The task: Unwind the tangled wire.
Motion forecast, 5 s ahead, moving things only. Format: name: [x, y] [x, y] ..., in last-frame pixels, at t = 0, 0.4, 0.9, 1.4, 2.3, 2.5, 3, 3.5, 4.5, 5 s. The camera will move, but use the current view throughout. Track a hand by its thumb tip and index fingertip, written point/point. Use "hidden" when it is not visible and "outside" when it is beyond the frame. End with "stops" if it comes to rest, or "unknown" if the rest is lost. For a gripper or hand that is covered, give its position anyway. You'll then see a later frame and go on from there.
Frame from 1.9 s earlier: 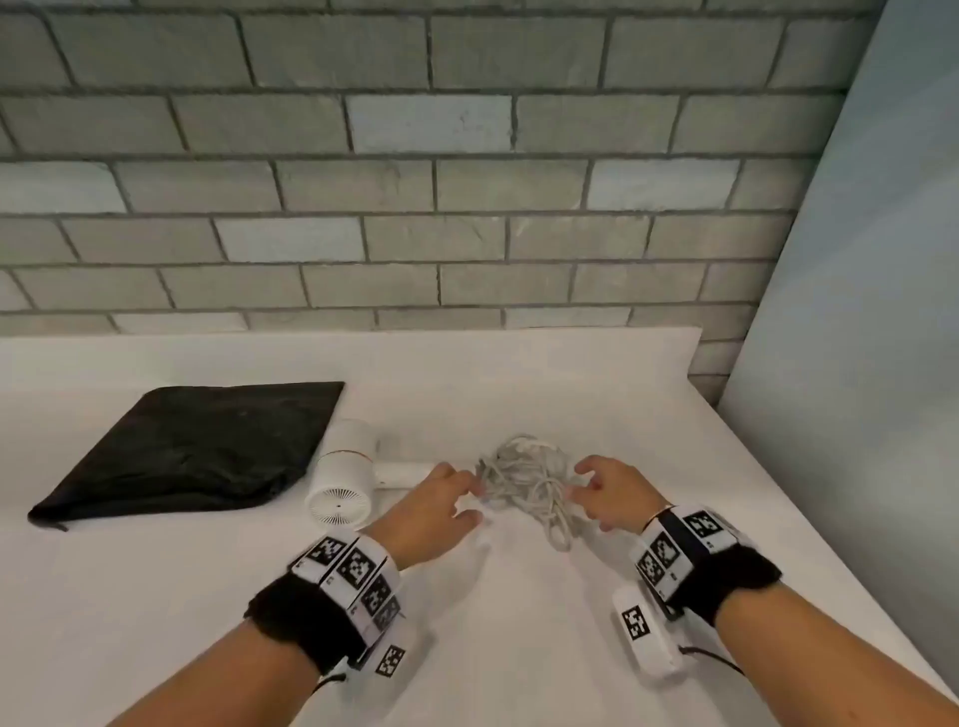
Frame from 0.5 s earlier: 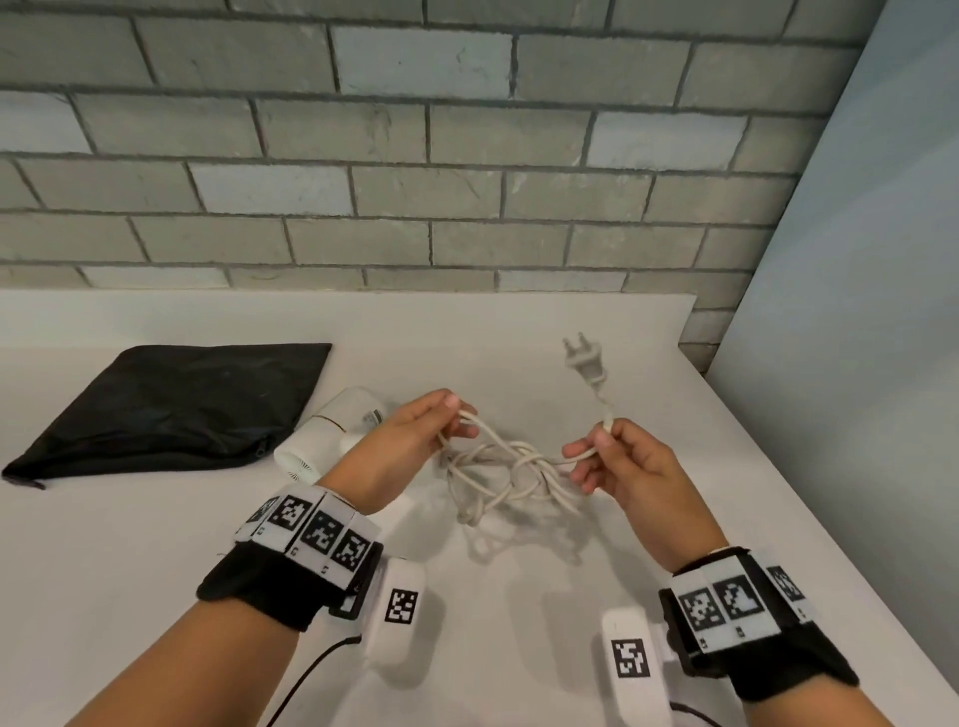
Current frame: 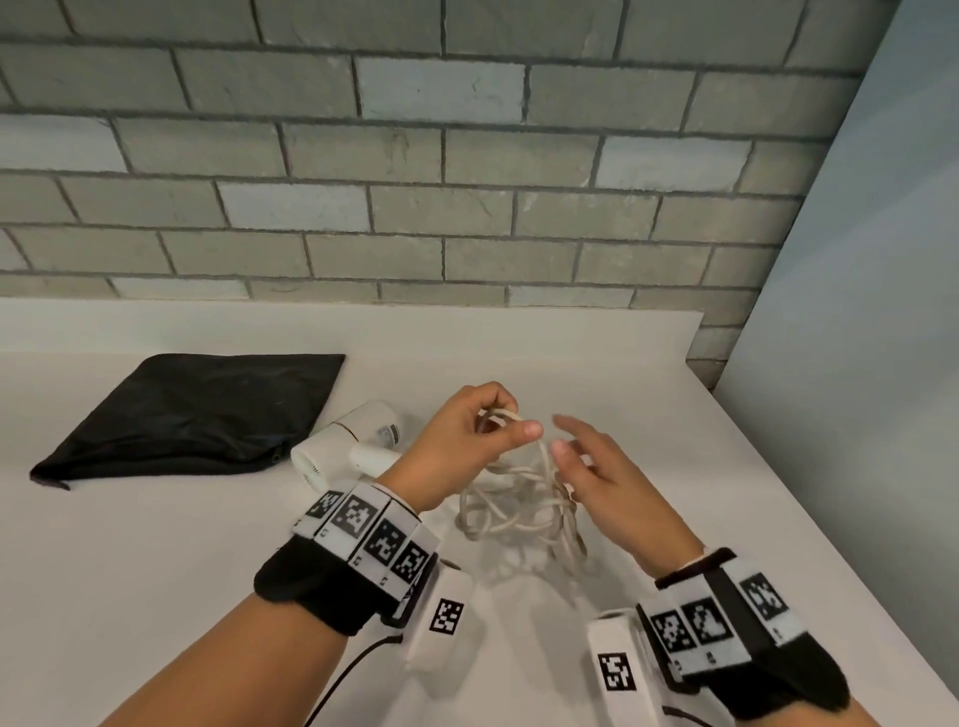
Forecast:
white power cord with plug: [520, 495] [533, 539] [528, 493] [542, 495] [494, 500] [498, 499] [530, 493] [537, 433] [532, 479] [528, 466]
left hand: [542, 424]/[520, 424] [463, 436]/[469, 444] [493, 476]/[463, 493] [509, 505]/[509, 500] [459, 396]/[430, 442] [453, 402]/[412, 452] [496, 508]/[467, 519] [502, 460]/[489, 474] [534, 404]/[514, 426] [485, 371]/[491, 385]
right hand: [549, 442]/[540, 416] [552, 470]/[549, 491] [534, 460]/[515, 470] [534, 525]/[522, 496] [501, 519]/[505, 461] [516, 496]/[519, 503] [543, 441]/[514, 449] [610, 389]/[598, 406] [533, 440]/[538, 424] [597, 423]/[586, 430]

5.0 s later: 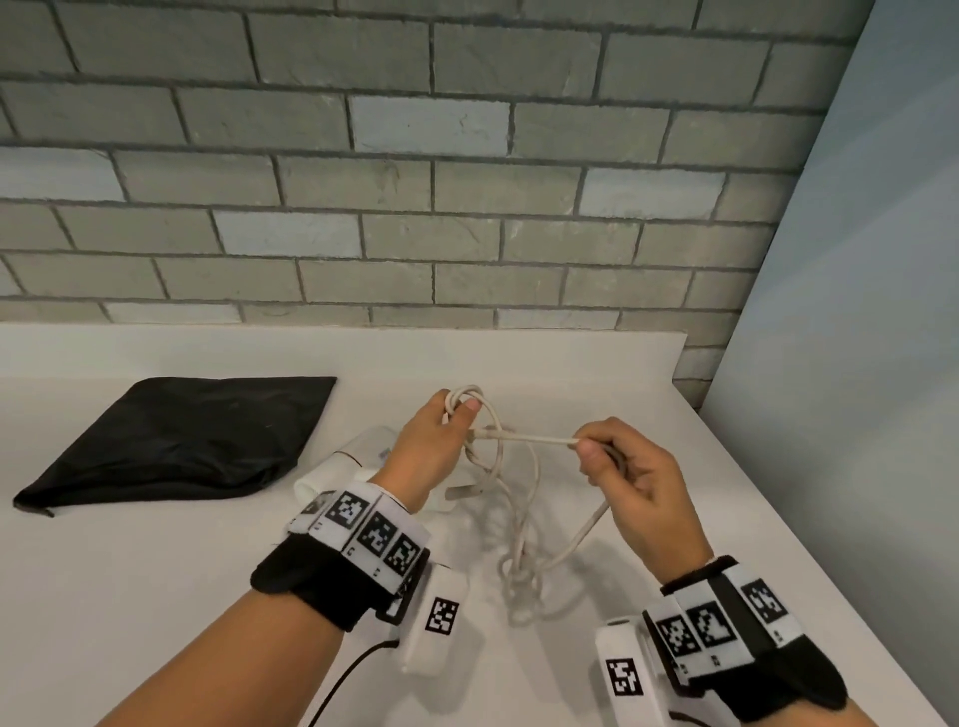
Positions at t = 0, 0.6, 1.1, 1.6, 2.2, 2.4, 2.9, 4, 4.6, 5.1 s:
white power cord with plug: [514, 487] [488, 480] [509, 431] [573, 459] [559, 468] [563, 471] [542, 452] [548, 480] [541, 479] [536, 526]
left hand: [472, 394]/[478, 408] [462, 392]/[456, 412] [458, 411]/[446, 389] [514, 561]/[543, 561] [545, 419]/[533, 442] [552, 419]/[537, 436] [502, 391]/[516, 403] [524, 414]/[528, 431] [482, 413]/[498, 428] [491, 432]/[507, 446]
right hand: [578, 444]/[568, 452] [537, 471]/[521, 487] [572, 510]/[569, 517] [562, 468]/[544, 430] [550, 449]/[555, 425] [547, 436]/[557, 442] [619, 401]/[605, 381] [538, 432]/[547, 428] [667, 424]/[647, 421] [510, 468]/[511, 437]

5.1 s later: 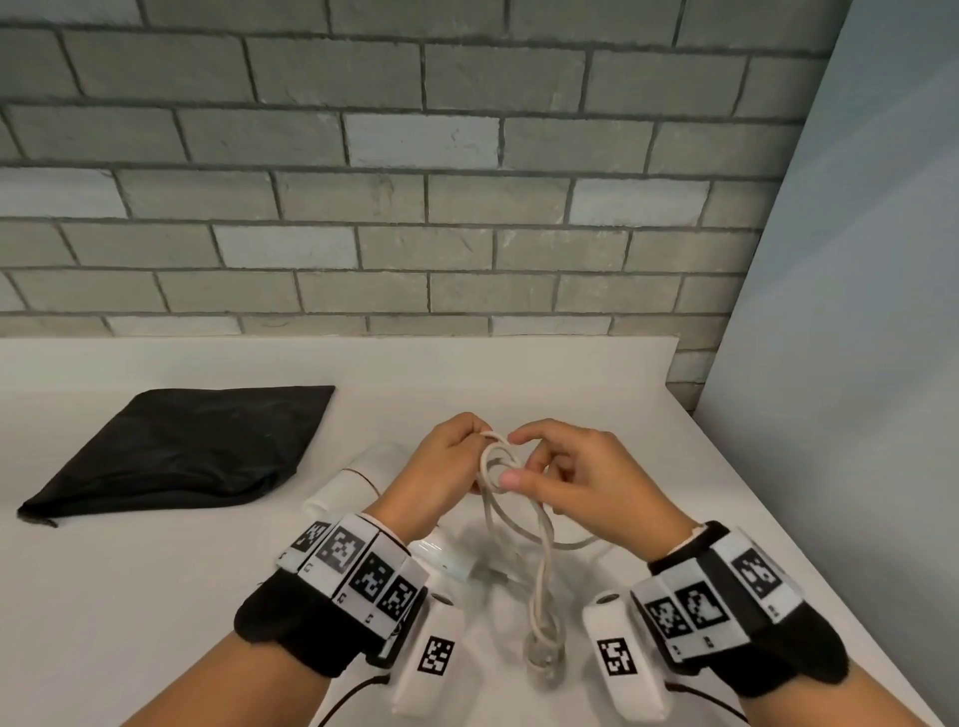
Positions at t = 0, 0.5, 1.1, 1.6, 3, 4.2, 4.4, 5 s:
white power cord with plug: [527, 525] [546, 498] [529, 464] [564, 463] [537, 496] [543, 514] [546, 511] [570, 461]
left hand: [484, 435]/[499, 448] [481, 413]/[488, 445] [496, 391]/[500, 416] [508, 440]/[510, 469] [492, 434]/[511, 441] [532, 448]/[512, 445] [507, 414]/[515, 422] [463, 460]/[486, 465]
right hand: [501, 469]/[502, 439] [613, 407]/[606, 417] [507, 493]/[506, 488] [624, 343]/[601, 366] [586, 386]/[570, 408] [523, 450]/[549, 479] [525, 451]/[552, 483] [649, 402]/[652, 401]

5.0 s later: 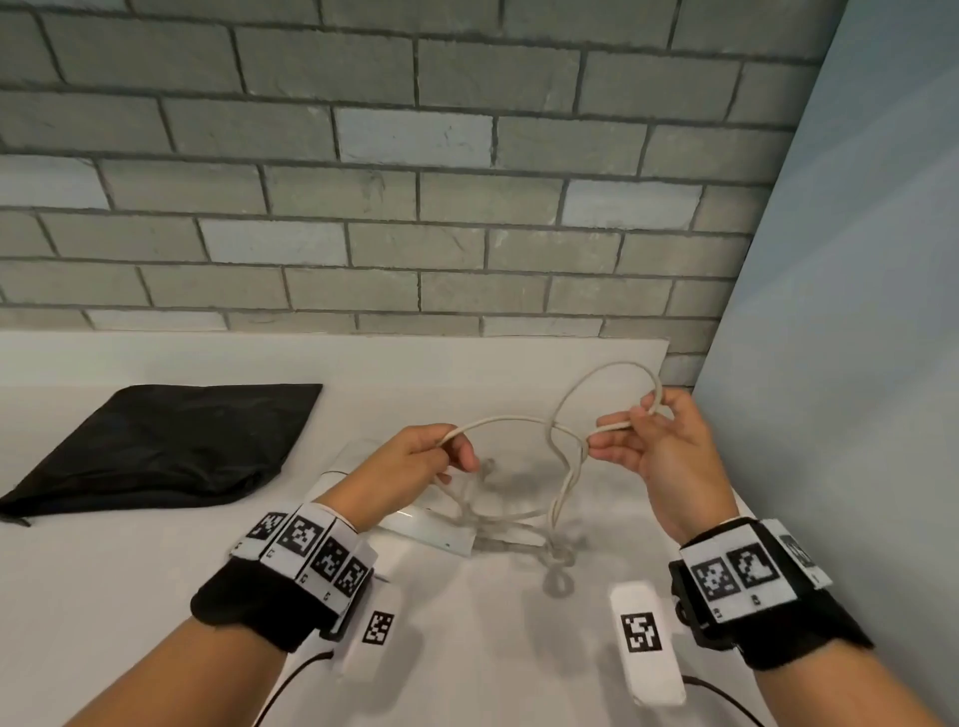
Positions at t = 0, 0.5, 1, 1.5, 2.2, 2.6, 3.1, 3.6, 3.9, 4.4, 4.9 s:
white power cord with plug: [557, 465] [550, 486] [528, 468] [566, 481] [537, 512] [527, 496] [505, 533] [522, 474] [529, 504] [534, 517] [521, 528]
left hand: [450, 463]/[472, 468] [539, 463]/[564, 466] [506, 412]/[540, 396] [516, 457]/[518, 485] [506, 418]/[545, 406] [466, 424]/[489, 441] [493, 409]/[515, 425] [483, 395]/[495, 443] [513, 406]/[510, 460] [480, 414]/[471, 461] [452, 400]/[466, 439]
right hand: [637, 406]/[641, 405] [590, 429]/[580, 402] [535, 454]/[534, 475] [668, 344]/[672, 353] [521, 485]/[537, 498] [676, 367]/[663, 382] [502, 490]/[529, 509] [540, 473]/[513, 445] [514, 464]/[515, 462] [632, 436]/[648, 407] [524, 446]/[521, 437]

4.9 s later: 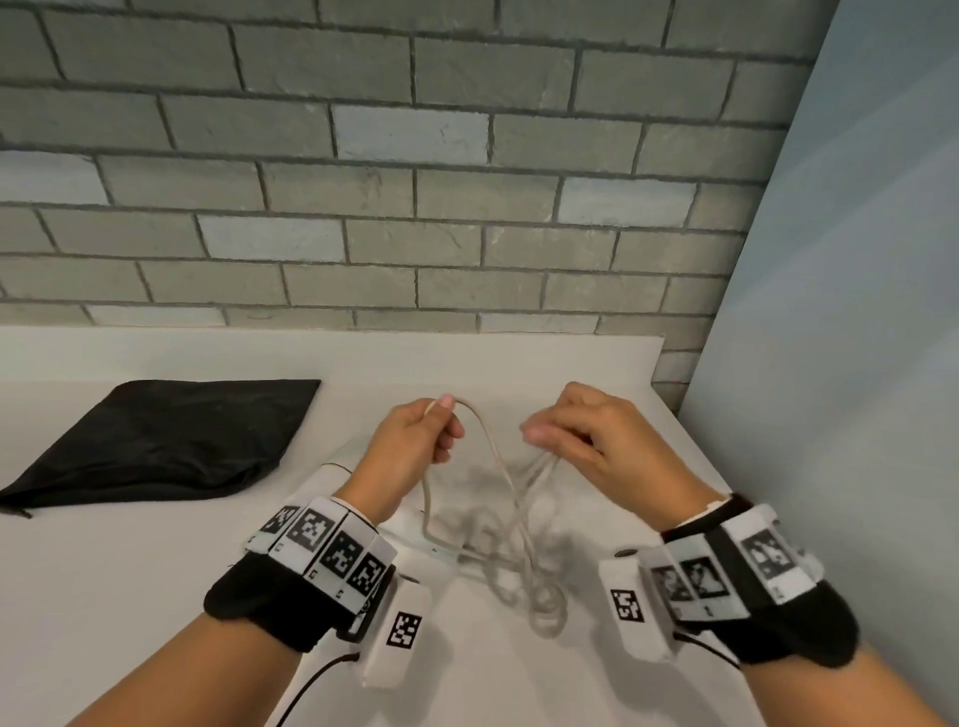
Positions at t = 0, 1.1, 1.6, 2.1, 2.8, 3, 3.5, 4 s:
white power cord with plug: [512, 517] [522, 512] [497, 527] [499, 489] [531, 414] [532, 438] [550, 443] [546, 410]
left hand: [447, 393]/[460, 431] [512, 500]/[499, 502] [499, 424]/[493, 470] [479, 389]/[491, 430] [384, 354]/[406, 391] [391, 391]/[396, 430] [427, 469]/[384, 478] [375, 423]/[355, 461]
right hand: [515, 436]/[513, 428] [615, 369]/[573, 373] [515, 421]/[508, 422] [464, 494]/[477, 521] [706, 336]/[691, 333] [697, 364]/[685, 359] [690, 395]/[683, 388] [670, 334]/[649, 357]

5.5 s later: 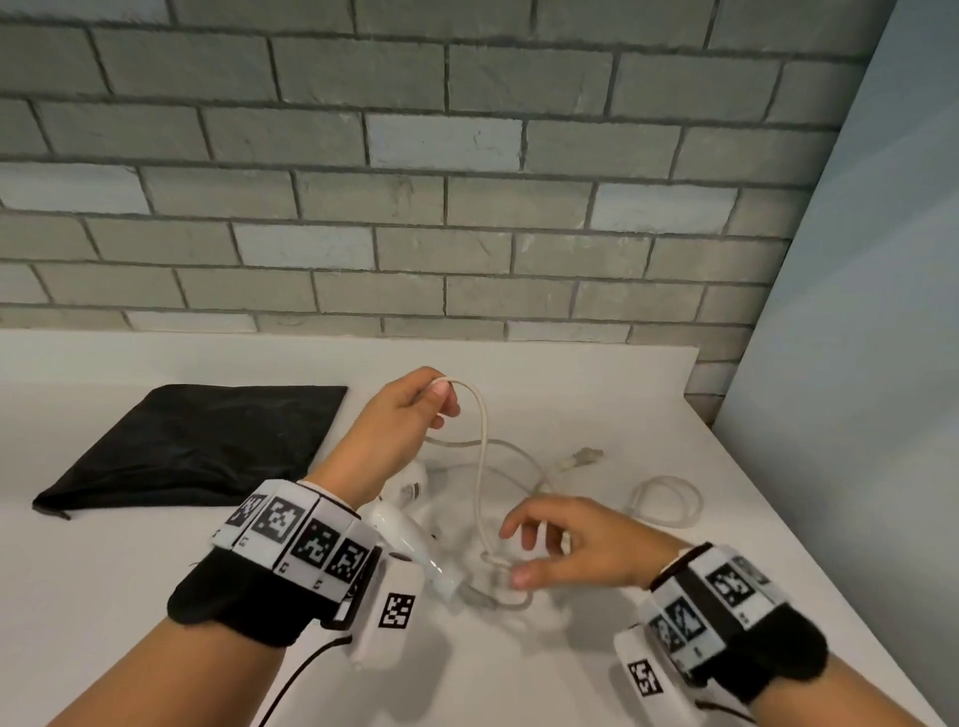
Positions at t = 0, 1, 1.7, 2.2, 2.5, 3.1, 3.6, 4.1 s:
white power cord with plug: [502, 472] [512, 494] [508, 467] [511, 460] [519, 451] [505, 473] [509, 446] [487, 457]
white hair dryer: [402, 522] [318, 501] stops
left hand: [444, 378]/[457, 405] [484, 420]/[486, 432] [454, 388]/[456, 410] [466, 386]/[461, 415] [456, 382]/[457, 415] [483, 381]/[481, 417] [442, 380]/[441, 413] [453, 388]/[456, 420]
right hand: [507, 583]/[502, 548] [499, 456]/[525, 469] [536, 397]/[531, 417] [528, 426]/[517, 377] [567, 375]/[561, 389] [497, 406]/[496, 400] [641, 426]/[630, 411] [553, 385]/[550, 401]

